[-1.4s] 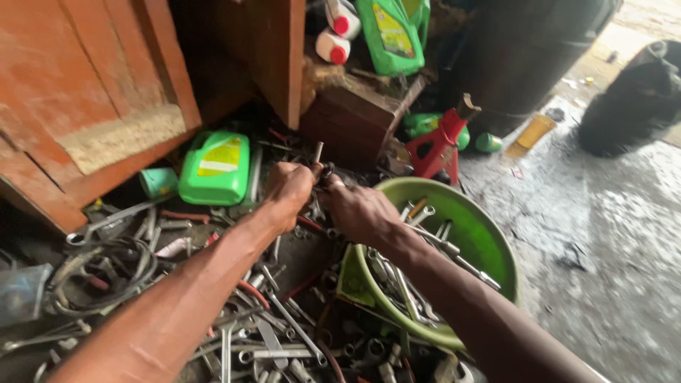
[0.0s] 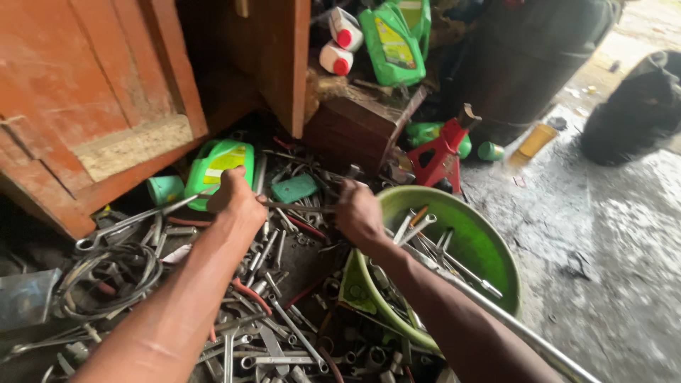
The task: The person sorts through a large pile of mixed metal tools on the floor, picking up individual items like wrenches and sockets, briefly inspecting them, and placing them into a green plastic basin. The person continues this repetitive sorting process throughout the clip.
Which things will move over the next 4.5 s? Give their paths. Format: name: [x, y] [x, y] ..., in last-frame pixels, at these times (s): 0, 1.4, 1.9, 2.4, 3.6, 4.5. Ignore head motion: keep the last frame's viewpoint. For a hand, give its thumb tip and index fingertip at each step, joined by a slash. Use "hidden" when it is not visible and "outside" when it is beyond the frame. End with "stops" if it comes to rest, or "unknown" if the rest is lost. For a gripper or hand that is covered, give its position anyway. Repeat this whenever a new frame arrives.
dark patterned rag: [349, 183] [404, 220] [348, 201] [406, 227] [482, 268] [428, 308]
slim steel wrench: hidden [282, 212] [330, 205] [307, 179] [421, 297] hidden
left hand: [232, 168]/[233, 180] [271, 191]/[271, 192] [326, 210]/[318, 219] [308, 195]/[312, 200] [441, 242]/[437, 249] [353, 366]/[356, 350]
right hand: [349, 181]/[340, 189] [410, 192]/[395, 204] [350, 206]/[352, 210] [405, 228]/[397, 226] [500, 277]/[494, 263] [431, 310]/[436, 305]

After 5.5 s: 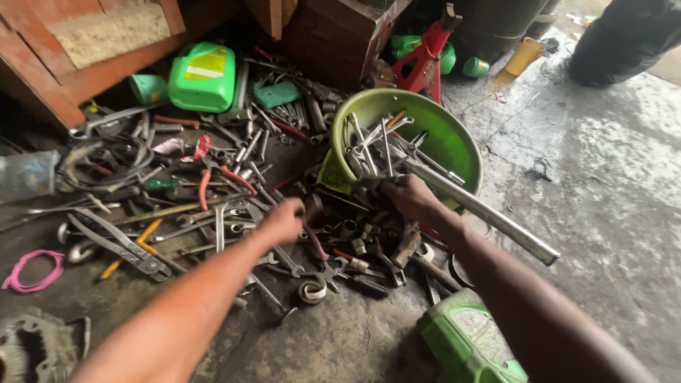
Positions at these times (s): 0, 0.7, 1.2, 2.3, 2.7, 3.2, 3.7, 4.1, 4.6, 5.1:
dark patterned rag: [379, 196] [335, 184] [366, 204] [331, 196] [303, 165] [313, 168] [311, 189] [321, 206] [315, 203] [319, 190]
tubular steel socket wrench: [306, 213] [322, 173] [347, 181] [324, 165] [294, 156] [308, 147] [305, 149] [303, 151] [314, 181] [313, 171]
left hand: [307, 221]/[305, 212] [332, 174]/[306, 160] [348, 178]/[345, 179] [307, 144]/[304, 151] [287, 132]/[287, 140] [302, 120]/[302, 129] [305, 131]/[302, 141] [313, 108]/[309, 121] [307, 128]/[305, 142] [296, 133]/[298, 145]
right hand: [381, 183]/[386, 192] [341, 157]/[334, 170] [362, 176]/[354, 181] [333, 172]/[322, 186] [301, 172]/[316, 165] [309, 175]/[317, 164] [315, 202]/[326, 164] [307, 193]/[310, 193] [308, 214]/[327, 188] [326, 207]/[332, 190]

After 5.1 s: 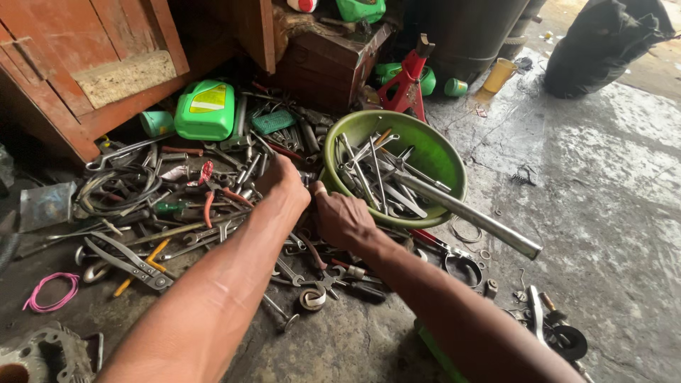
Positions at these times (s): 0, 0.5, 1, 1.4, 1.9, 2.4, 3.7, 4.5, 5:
dark patterned rag: [311, 197] [313, 179] [348, 203] [406, 202] [462, 197] [395, 219] [375, 232] [327, 200] [339, 200]
pliers with worn reddish-brown handles: [322, 272] [322, 272] [322, 272] [322, 272] [322, 272] [322, 272] [312, 179] [322, 162] [320, 141]
tubular steel socket wrench: [305, 181] [303, 180] [337, 199] [297, 200] hidden hidden hidden hidden hidden
left hand: [289, 149]/[292, 160] [294, 149]/[306, 156] [314, 183]/[318, 192] [279, 186]/[281, 195] [337, 166]/[337, 174] [280, 211]/[277, 214] [295, 177]/[281, 201] [309, 162]/[317, 175] [310, 146]/[313, 151]
right hand: [318, 211]/[322, 196] [332, 173]/[333, 197] [375, 178]/[365, 196] [427, 173]/[414, 188] [488, 171]/[477, 175] [381, 197]/[382, 200] [355, 213]/[361, 215] [337, 142]/[338, 166] [336, 156]/[341, 168]

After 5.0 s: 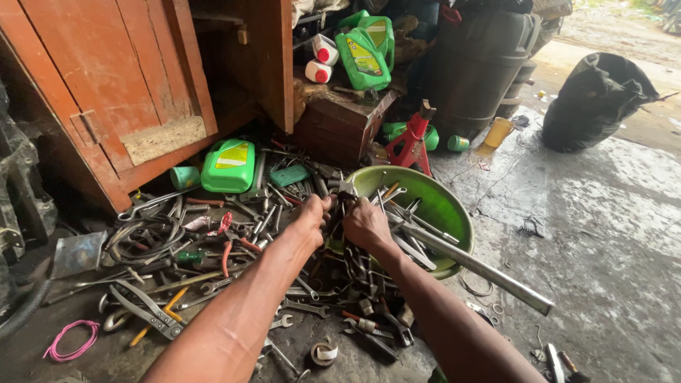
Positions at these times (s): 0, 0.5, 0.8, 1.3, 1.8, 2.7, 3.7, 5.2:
dark patterned rag: [353, 250] [343, 281] [333, 228] [356, 236] [361, 237] [364, 214] [359, 239] [352, 236]
pliers with worn reddish-brown handles: [336, 197] [275, 177] [319, 203] [349, 222] [371, 229] [319, 197] [364, 225] [322, 184]
left hand: [327, 200]/[329, 205] [268, 185]/[270, 188] [322, 215]/[322, 217] [338, 236]/[331, 238] [309, 193]/[308, 213] [308, 197]/[309, 217] [353, 207]/[352, 229] [313, 186]/[320, 196]
right hand: [350, 209]/[355, 220] [349, 263]/[349, 268] [344, 203]/[330, 218] [354, 213]/[354, 216] [372, 216]/[371, 213] [385, 200]/[369, 197] [385, 178]/[370, 210] [349, 209]/[345, 195]

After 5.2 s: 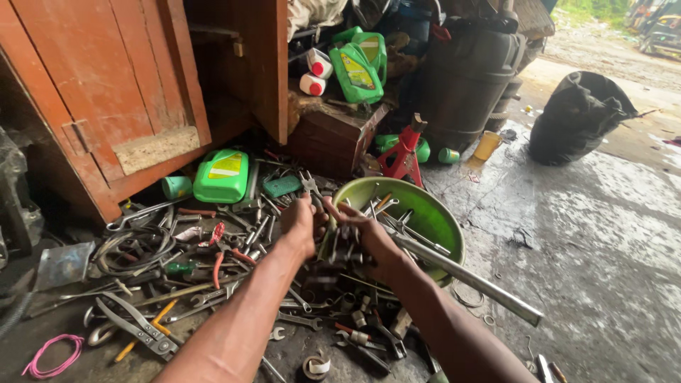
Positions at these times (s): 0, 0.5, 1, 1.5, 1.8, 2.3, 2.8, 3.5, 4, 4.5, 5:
dark patterned rag: [343, 247] [354, 263] [330, 259] [367, 234] [326, 255] [407, 214] [349, 231] [419, 255] [354, 255] [401, 254] [373, 260]
pliers with worn reddish-brown handles: [314, 195] [320, 200] [307, 206] [300, 221] [323, 239] [334, 255] [338, 238] [354, 229] [340, 251] stops
left hand: [305, 196]/[312, 206] [312, 199]/[317, 210] [299, 197]/[319, 209] [287, 201]/[305, 223] [319, 219]/[338, 239] [343, 258]/[330, 272] [327, 255]/[331, 255] [323, 250]/[328, 241] [322, 284]/[322, 273] [311, 257]/[316, 253] [313, 250]/[314, 249]
right hand: [341, 219]/[337, 205] [346, 223]/[356, 195] [318, 228]/[335, 205] [374, 199]/[370, 205] [325, 210]/[322, 200] [401, 190]/[400, 183] [350, 210]/[353, 208] [428, 224]/[422, 234] [351, 247]/[342, 245] [391, 227]/[386, 236] [373, 247]/[361, 242]

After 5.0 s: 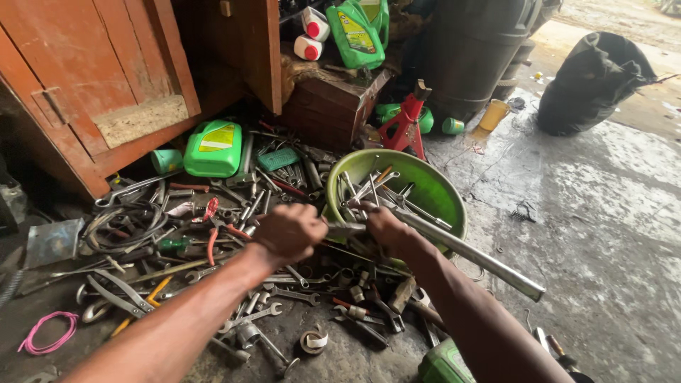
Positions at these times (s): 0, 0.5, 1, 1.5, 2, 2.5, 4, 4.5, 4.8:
dark patterned rag: [372, 236] [379, 222] [370, 221] [373, 222] [404, 230] [430, 247] [343, 280] [346, 255] [352, 248]
pliers with worn reddish-brown handles: [335, 228] [327, 212] [332, 217] [333, 221] [335, 216] [378, 215] stops
short chrome socket: [356, 313] [356, 313] [356, 313] [356, 313] [356, 313] [356, 313] hidden [320, 298] [325, 300]
left hand: [309, 228]/[310, 226] [293, 214]/[299, 214] [297, 234]/[304, 225] [307, 235]/[309, 224] [304, 235]/[303, 225] [384, 201]/[382, 209] [313, 264]/[308, 261] [317, 285]/[315, 270] [327, 317]/[317, 296]
right hand: [373, 224]/[360, 218] [366, 223]/[363, 214] [359, 207]/[358, 211] [362, 212]/[364, 217] [395, 217]/[394, 222] [415, 245]/[424, 228] [338, 288]/[341, 277] [341, 250]/[355, 255] [354, 244]/[359, 239]

